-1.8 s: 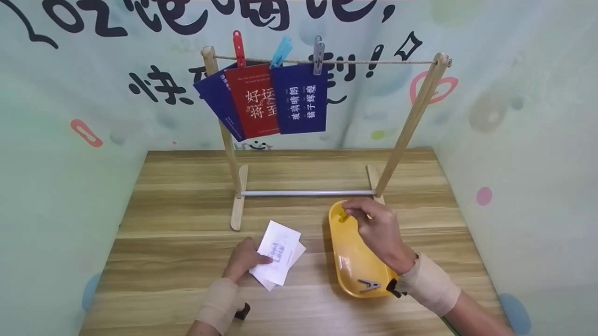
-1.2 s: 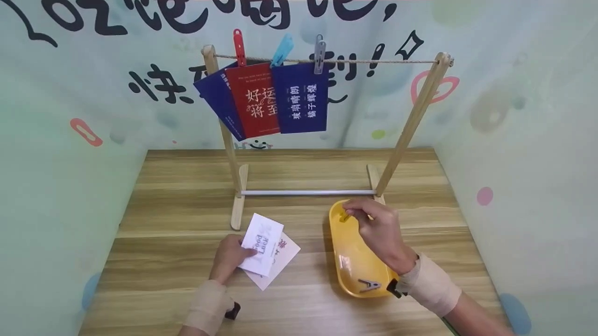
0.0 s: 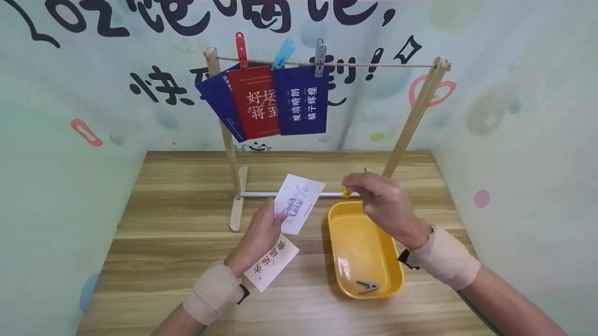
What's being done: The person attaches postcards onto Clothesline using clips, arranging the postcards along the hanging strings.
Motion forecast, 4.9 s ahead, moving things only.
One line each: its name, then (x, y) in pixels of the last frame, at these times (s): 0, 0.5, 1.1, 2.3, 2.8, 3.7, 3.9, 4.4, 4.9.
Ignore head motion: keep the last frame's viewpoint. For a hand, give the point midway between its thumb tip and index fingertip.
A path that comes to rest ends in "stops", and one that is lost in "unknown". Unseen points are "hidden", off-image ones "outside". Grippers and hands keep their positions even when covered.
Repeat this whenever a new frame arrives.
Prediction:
white Good Luck postcard: (298, 203) (309, 183) (319, 152) (330, 108) (327, 104) (330, 106) (331, 105) (332, 105) (336, 106)
yellow clip: (347, 191) (346, 165) (356, 129) (361, 61) (357, 58) (355, 67) (356, 64) (358, 59) (358, 59)
left hand: (282, 202) (294, 183) (307, 152) (319, 110) (318, 107) (319, 111) (317, 114) (313, 122) (314, 147)
right hand: (348, 178) (347, 151) (358, 111) (364, 38) (358, 36) (354, 39) (355, 37) (366, 47) (385, 92)

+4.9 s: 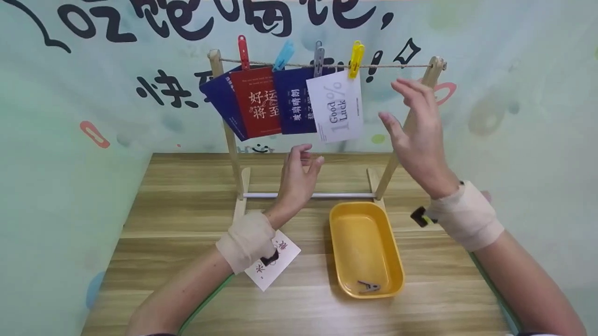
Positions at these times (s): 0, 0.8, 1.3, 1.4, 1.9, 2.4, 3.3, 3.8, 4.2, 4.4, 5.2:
left hand: (314, 146) (323, 190) (327, 220) (327, 229) (329, 250) (337, 263) (345, 271) stops
right hand: (383, 91) (375, 178) (374, 211) (375, 215) (365, 236) (352, 260) (353, 277) (354, 279) (352, 279) (350, 282) (354, 286)

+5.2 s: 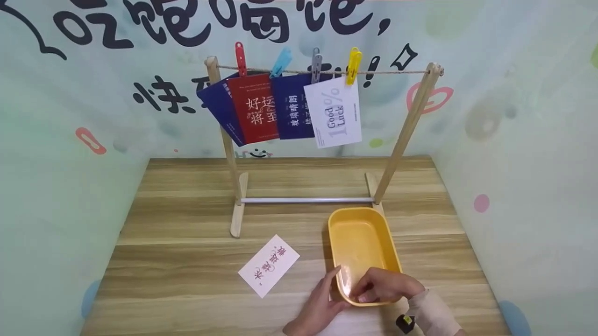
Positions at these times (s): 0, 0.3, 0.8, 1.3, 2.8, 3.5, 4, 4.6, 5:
pale pink postcard with red characters: (269, 266) (269, 266) (269, 266) (269, 266) (270, 267) (275, 276) (298, 245) (335, 206) (347, 172)
gray clip: (359, 296) (358, 288) (360, 275) (358, 261) (342, 237) (341, 237) (351, 228) (375, 189) (384, 152)
left hand: (343, 278) (344, 278) (343, 277) (334, 275) (255, 265) (255, 272) (275, 252) (314, 216) (326, 188)
right hand: (353, 293) (351, 283) (349, 261) (347, 245) (342, 218) (342, 221) (354, 211) (379, 171) (386, 134)

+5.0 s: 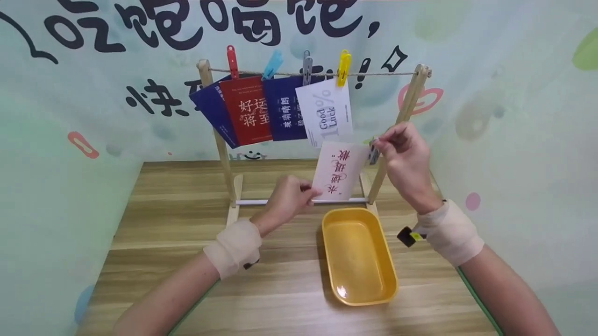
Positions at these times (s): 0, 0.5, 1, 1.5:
pale pink postcard with red characters: (339, 172) (343, 152) (362, 127) (359, 112)
gray clip: (374, 152) (382, 113) (389, 71) (389, 61)
left hand: (319, 188) (326, 166) (344, 147) (344, 136)
right hand: (376, 134) (386, 89) (394, 43) (397, 29)

